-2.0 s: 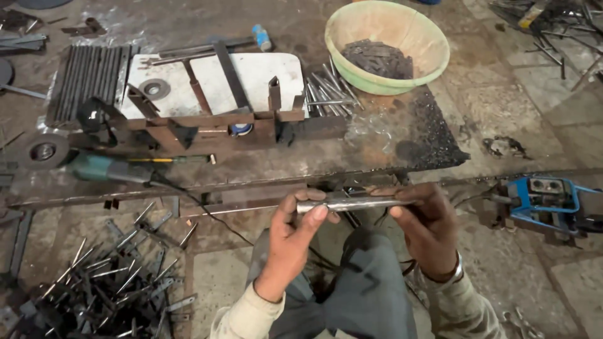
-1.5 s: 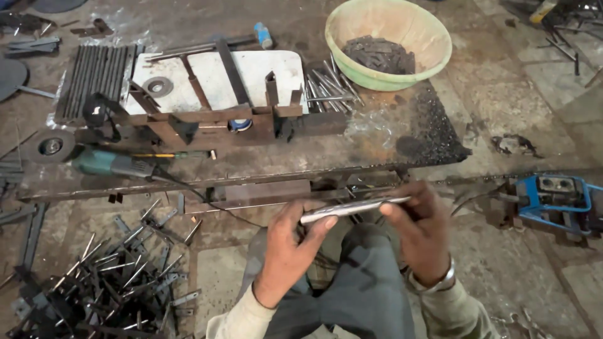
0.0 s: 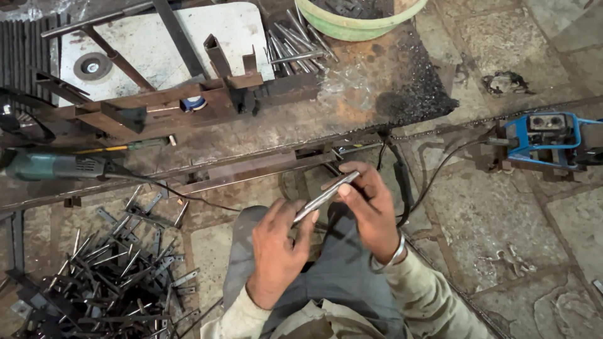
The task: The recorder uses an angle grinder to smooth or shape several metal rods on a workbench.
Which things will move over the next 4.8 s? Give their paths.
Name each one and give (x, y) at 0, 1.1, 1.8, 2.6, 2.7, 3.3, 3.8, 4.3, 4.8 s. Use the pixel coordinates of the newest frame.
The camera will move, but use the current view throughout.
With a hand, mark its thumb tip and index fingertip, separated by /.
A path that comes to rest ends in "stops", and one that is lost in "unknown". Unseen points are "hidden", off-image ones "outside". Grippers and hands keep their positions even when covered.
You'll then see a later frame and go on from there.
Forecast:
shiny steel rod: (325, 196) (273, 212) (240, 186) (252, 194) (245, 198) (234, 195) (244, 193) (269, 198) (261, 193)
shiny steel rod: hidden hidden hidden (328, 203) (324, 200) (291, 232) (301, 226) (295, 199) (291, 200)
left hand: (313, 213)/(303, 202) (262, 223)/(265, 222) (232, 196)/(234, 194) (244, 214)/(242, 206) (240, 219)/(239, 212) (235, 221)/(238, 205) (248, 216)/(247, 193) (266, 221)/(267, 194) (257, 220)/(264, 191)
right hand: (345, 186)/(344, 169) (312, 123)/(315, 115) (307, 56)/(307, 48) (327, 196)/(318, 186) (319, 206)/(312, 192) (314, 255)/(287, 220) (303, 246)/(308, 225) (298, 226)/(307, 200) (299, 224)/(305, 199)

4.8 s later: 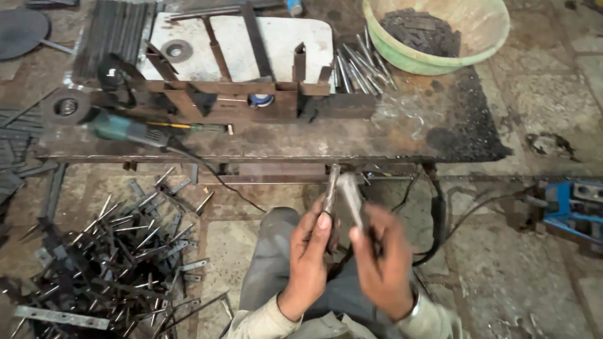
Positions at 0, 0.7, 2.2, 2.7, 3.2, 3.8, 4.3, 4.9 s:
shiny steel rod: (330, 196) (352, 211) (351, 209) (350, 210) (354, 212) (348, 218) (341, 221) (340, 214)
shiny steel rod: (357, 209) (385, 181) (406, 219) (419, 211) (386, 225) (375, 232) (384, 217) (359, 252)
left hand: (324, 219)/(329, 195) (337, 230)/(350, 214) (328, 232)/(332, 215) (330, 235)/(326, 214) (332, 239)/(331, 219) (310, 226)/(329, 228) (309, 225)/(320, 240) (318, 231)/(329, 242)
right hand: (359, 233)/(372, 212) (359, 198)/(366, 190) (400, 221)/(396, 211) (414, 216)/(418, 200) (393, 221)/(397, 204) (370, 233)/(377, 222) (375, 231)/(381, 224) (366, 266)/(362, 254)

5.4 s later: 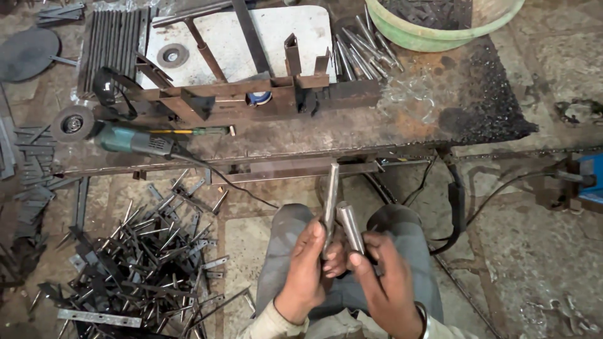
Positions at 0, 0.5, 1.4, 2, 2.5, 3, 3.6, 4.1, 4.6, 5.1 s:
shiny steel rod: (330, 207) (338, 216) (335, 218) (354, 222) (357, 221) (359, 224) (360, 222) (359, 221) (355, 219) (340, 180)
shiny steel rod: (354, 237) (363, 225) (411, 270) (470, 195) (465, 186) (468, 186) (461, 194) (475, 185) (389, 220) (406, 191)
left hand: (316, 226)/(337, 219) (325, 233)/(348, 222) (319, 234)/(345, 231) (332, 239)/(359, 234) (332, 239)/(358, 233) (334, 240)/(359, 235) (336, 240)/(361, 233) (333, 240)/(356, 236) (332, 237)/(354, 238) (331, 186)/(347, 190)
right hand: (355, 255)/(358, 241) (359, 249)/(374, 235) (414, 288)/(390, 253) (464, 205)/(460, 196) (450, 192)/(446, 181) (458, 194)/(457, 181) (443, 204)/(433, 188) (489, 191)/(478, 178) (409, 216)/(400, 202) (396, 193)/(402, 184)

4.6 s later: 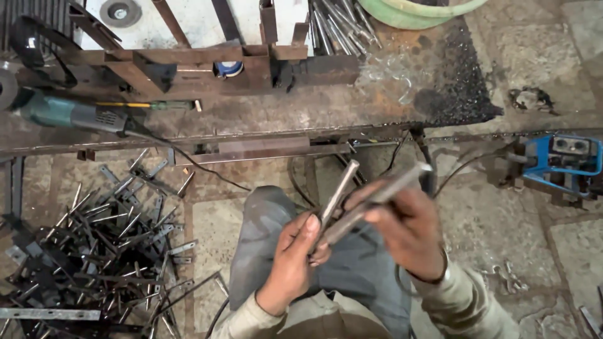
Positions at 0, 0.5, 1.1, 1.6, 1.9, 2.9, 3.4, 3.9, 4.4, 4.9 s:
shiny steel rod: (334, 200) (317, 157) (311, 129) (306, 124) (307, 125) (310, 134) (333, 159) (356, 186) (374, 191) (375, 191)
shiny steel rod: (374, 203) (387, 171) (321, 149) (324, 131) (326, 120) (326, 133) (376, 155) (390, 201) (400, 203) (400, 203)
left hand: (310, 219)/(332, 219) (306, 164)/(323, 168) (305, 143)/(315, 149) (301, 137)/(309, 149) (302, 137)/(312, 144) (308, 146)/(316, 156) (319, 178)/(333, 186) (338, 203)/(346, 214) (345, 214)/(332, 218) (348, 208)/(342, 197)
right hand: (396, 199)/(386, 185) (376, 173)/(383, 164) (315, 148)/(318, 141) (318, 138)/(320, 132) (319, 128)/(320, 119) (325, 136)/(330, 132) (368, 139)/(366, 143) (372, 185)/(367, 179) (391, 180)/(392, 186) (400, 178)/(397, 189)

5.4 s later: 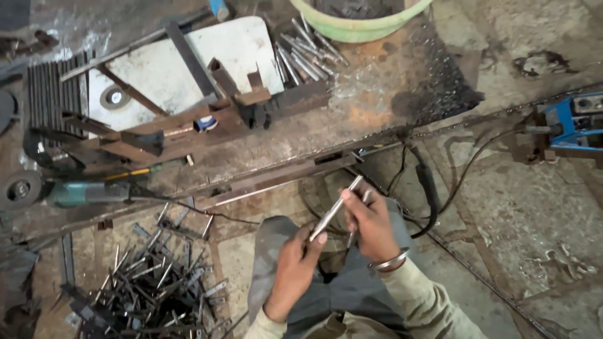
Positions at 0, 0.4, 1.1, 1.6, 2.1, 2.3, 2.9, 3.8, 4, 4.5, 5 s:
shiny steel rod: (335, 208) (372, 192) (350, 133) (339, 104) (390, 70) (415, 62) (411, 75) (414, 67) stops
shiny steel rod: (359, 218) (380, 196) hidden hidden hidden hidden (391, 77) (400, 78) stops
pair of steel rods: hidden hidden hidden hidden hidden hidden (316, 76) (324, 83) (340, 102) (345, 124) (394, 96)
left hand: (320, 234)/(315, 224) (294, 207)/(283, 195) (272, 141)/(261, 130) (272, 146)/(260, 132) (271, 146)/(258, 136) stops
right hand: (348, 193)/(345, 197) (369, 173)/(361, 173) (388, 118)/(383, 129) (337, 98)/(347, 99) (390, 86)/(400, 76) (404, 75)/(420, 62) (375, 80)/(393, 68) (332, 99)/(343, 92) (341, 116)/(356, 108) (348, 126)/(349, 132) (391, 117)/(396, 120)

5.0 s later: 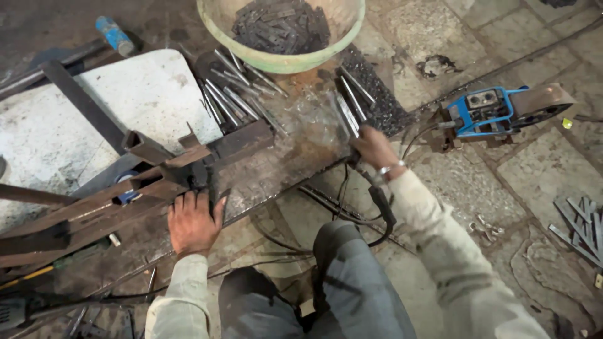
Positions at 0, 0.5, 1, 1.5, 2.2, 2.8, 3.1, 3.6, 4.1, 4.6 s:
pair of steel rods: (348, 117) (359, 90) stops
short steel rod: hidden hidden hidden hidden (290, 115) (284, 118) (325, 126) (346, 96) (347, 95) (354, 104)
short steel rod: (270, 117) (270, 117) (270, 117) (270, 117) (270, 117) (274, 116) (309, 125) (337, 95) (337, 94) (343, 100)
right hand: (350, 140)/(354, 142) (366, 106)/(376, 102) (369, 101)/(379, 100) (289, 115)/(303, 105) (302, 138)/(307, 134) (286, 133)/(291, 119) (326, 136)/(331, 127) (344, 113)/(346, 101) (318, 113)/(328, 94) (252, 103)/(261, 85)

